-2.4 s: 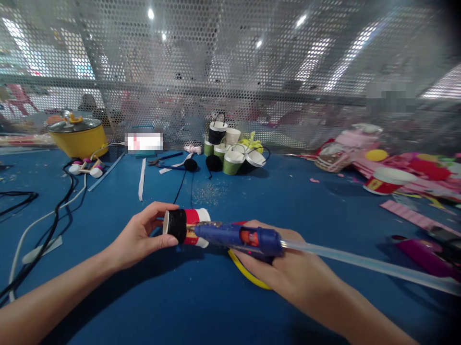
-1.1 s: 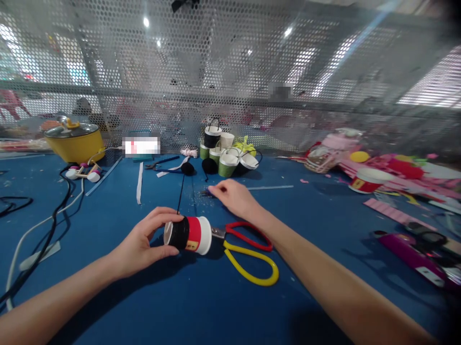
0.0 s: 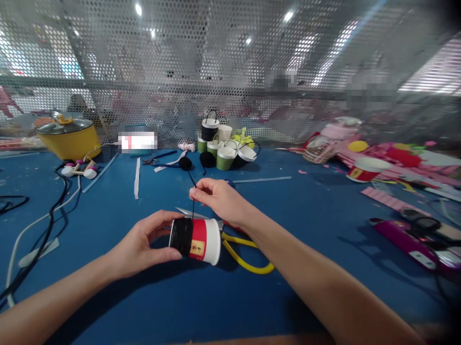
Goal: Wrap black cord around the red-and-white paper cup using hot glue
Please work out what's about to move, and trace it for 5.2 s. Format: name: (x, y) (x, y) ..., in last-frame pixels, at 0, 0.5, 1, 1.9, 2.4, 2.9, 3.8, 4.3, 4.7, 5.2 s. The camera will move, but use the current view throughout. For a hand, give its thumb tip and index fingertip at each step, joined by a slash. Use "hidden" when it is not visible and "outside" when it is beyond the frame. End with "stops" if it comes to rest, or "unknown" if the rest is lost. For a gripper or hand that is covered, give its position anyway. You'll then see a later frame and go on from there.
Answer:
red-and-white paper cup: (196, 240) (197, 240) (196, 237) (191, 235) (196, 255) (195, 257) (193, 237) (188, 230) (184, 227) (183, 226)
blue hot glue gun: (228, 183) (228, 183) (228, 183) (228, 183) (228, 183) (227, 185) (227, 187) (223, 196) (230, 211) (226, 222)
black cord strand: (194, 201) (191, 196) (188, 196) (181, 197) (178, 202) (185, 189) (193, 189) stops
ball of black cord: (185, 164) (185, 164) (185, 164) (185, 164) (185, 164) (181, 148) (193, 156) stops
left hand: (181, 253)/(185, 217) (178, 259)/(188, 222) (176, 251)/(189, 224) (179, 242)/(180, 220) (183, 261)/(195, 233) (179, 262)/(193, 231) (178, 246)/(186, 219) (175, 242)/(181, 218) (172, 234)/(179, 212) (174, 235)/(179, 213)
right hand: (188, 190)/(193, 199) (184, 206)/(194, 212) (184, 207)/(195, 213) (180, 206)/(190, 212) (167, 179)/(165, 183) (173, 146)/(176, 143) (234, 197)/(233, 189) (227, 204)/(231, 205) (228, 224)/(234, 232) (230, 235)/(223, 235)

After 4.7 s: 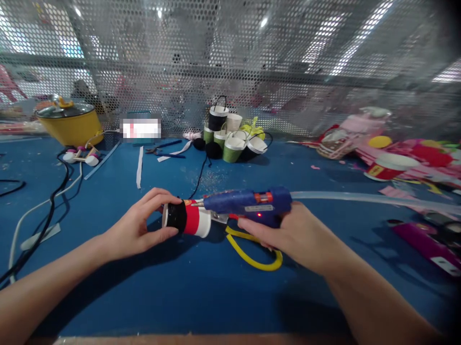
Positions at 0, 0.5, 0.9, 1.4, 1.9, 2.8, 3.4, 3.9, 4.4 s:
blue hot glue gun: (249, 206) (241, 218) (242, 222) (243, 218) (249, 219) (249, 219) (247, 226) (245, 214) (249, 179)
left hand: (175, 227)/(183, 204) (177, 227)/(183, 205) (176, 229)/(183, 207) (174, 229)/(184, 208) (174, 231)/(186, 215) (177, 233)/(186, 211) (176, 230)/(182, 205) (176, 239)/(188, 219) (173, 223)/(179, 202)
right hand: (236, 219)/(242, 228) (238, 230)/(229, 229) (236, 226)/(234, 235) (238, 224)/(231, 231) (242, 221)/(234, 228) (244, 222)/(234, 231) (242, 232)/(233, 236) (240, 220)/(230, 225) (239, 193)/(250, 204)

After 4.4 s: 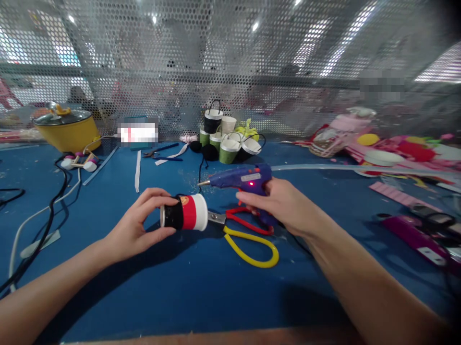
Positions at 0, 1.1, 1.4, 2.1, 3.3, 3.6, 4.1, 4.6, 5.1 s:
red-and-white paper cup: (184, 213) (195, 230) (196, 235) (202, 245) (193, 236) (197, 238) (196, 238) (189, 219) (183, 213)
blue hot glue gun: (242, 180) (239, 188) (238, 190) (238, 190) (238, 190) (238, 190) (238, 190) (234, 180) (240, 194)
black cord strand: (200, 174) (199, 195) (203, 198) (198, 205) (192, 192) (191, 192) (188, 175) stops
left hand: (172, 225)/(177, 205) (178, 243)/(188, 211) (182, 245)/(189, 215) (183, 261)/(193, 223) (186, 237)/(184, 218) (187, 248)/(188, 219) (185, 250)/(194, 218) (177, 231)/(182, 203) (172, 223)/(176, 196)
right hand: (235, 194)/(245, 204) (188, 192)/(196, 195) (197, 180)/(202, 190) (183, 198)/(196, 207) (185, 206)/(195, 214) (183, 199)/(194, 206) (211, 168)/(213, 179) (242, 192)/(239, 185) (227, 210)/(229, 214)

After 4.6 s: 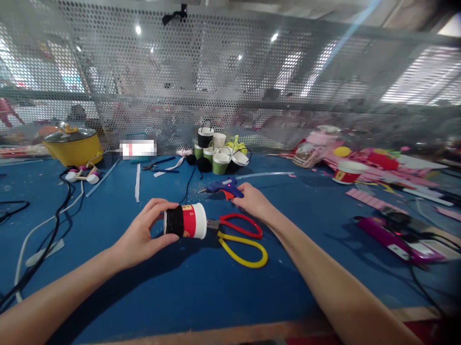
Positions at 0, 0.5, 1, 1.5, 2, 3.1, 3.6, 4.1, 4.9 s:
red-and-white paper cup: (186, 221) (180, 216) (177, 214) (177, 215) (178, 216) (183, 220) (182, 218) (185, 225) (193, 238)
blue hot glue gun: (225, 188) (226, 196) (218, 214) (219, 217) (222, 215) (222, 209) (219, 184) (218, 192) (218, 192)
black cord strand: (188, 186) (188, 186) (188, 186) (188, 186) (188, 186) (188, 186) (188, 186) (183, 188) (191, 199)
left hand: (176, 232)/(179, 207) (171, 226)/(175, 201) (170, 223)/(172, 201) (172, 225)/(174, 201) (170, 228)/(175, 205) (171, 231)/(179, 212) (170, 231)/(178, 212) (171, 235)/(184, 220) (180, 252)/(185, 219)
right hand: (233, 199)/(230, 193) (217, 211)/(219, 216) (220, 218)/(214, 227) (220, 222)/(223, 229) (223, 220)/(218, 228) (221, 215)/(216, 223) (219, 188)/(226, 199) (172, 193)/(177, 212) (184, 187)/(190, 197)

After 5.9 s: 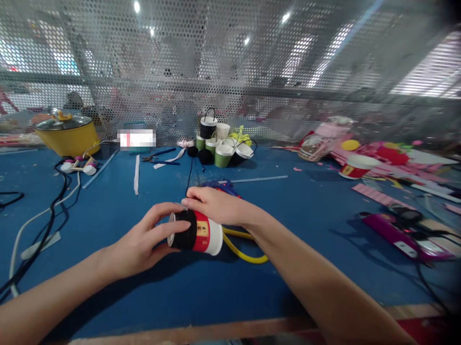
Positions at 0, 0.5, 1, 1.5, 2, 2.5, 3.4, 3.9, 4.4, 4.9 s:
red-and-white paper cup: (196, 233) (187, 232) (194, 239) (190, 230) (185, 218) (181, 216) (180, 215) (183, 217) stops
blue hot glue gun: (223, 187) (223, 187) (223, 187) (223, 188) (224, 177) (228, 200) (227, 211) (228, 209) stops
black cord strand: (188, 189) (184, 190) (181, 197) (187, 181) stops
left hand: (172, 238)/(188, 226) (182, 234)/(181, 215) (181, 252)/(193, 220) (179, 242)/(185, 213) (175, 232)/(179, 206) (173, 226)/(176, 201) (173, 227)/(178, 204) (172, 229)/(181, 212) (172, 230)/(182, 216) (173, 233)/(182, 213)
right hand: (181, 201)/(195, 208) (179, 202)/(187, 209) (171, 197)/(182, 204) (231, 193)/(236, 194) (229, 190)/(228, 190) (221, 212)/(224, 219) (227, 217)/(228, 225) (228, 212)/(227, 220) (227, 212)/(228, 224) (227, 212)/(228, 226)

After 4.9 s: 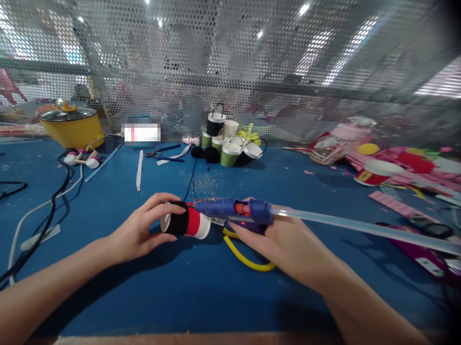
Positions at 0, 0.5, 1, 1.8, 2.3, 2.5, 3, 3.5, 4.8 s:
red-and-white paper cup: (187, 220) (182, 216) (184, 219) (186, 220) (186, 219) (187, 221) (188, 224) (196, 238) (192, 235)
blue hot glue gun: (236, 211) (233, 220) (235, 216) (241, 181) (221, 183) (234, 183) stops
black cord strand: (192, 179) (192, 179) (192, 179) (192, 179) (192, 179) (192, 179) (195, 196) (195, 197) (191, 192)
left hand: (174, 234)/(184, 213) (174, 229)/(179, 203) (176, 231)/(180, 204) (177, 234)/(184, 211) (176, 234)/(183, 210) (176, 239)/(185, 214) (178, 238)/(179, 202) (180, 257)/(188, 218) (184, 242)/(183, 218)
right hand: (233, 216)/(234, 231) (235, 225)/(234, 235) (234, 222)/(231, 230) (233, 194)/(242, 201) (221, 181)/(226, 190) (189, 180)/(191, 204) (190, 178)/(195, 184) (184, 189)/(194, 198) (188, 205)/(195, 211)

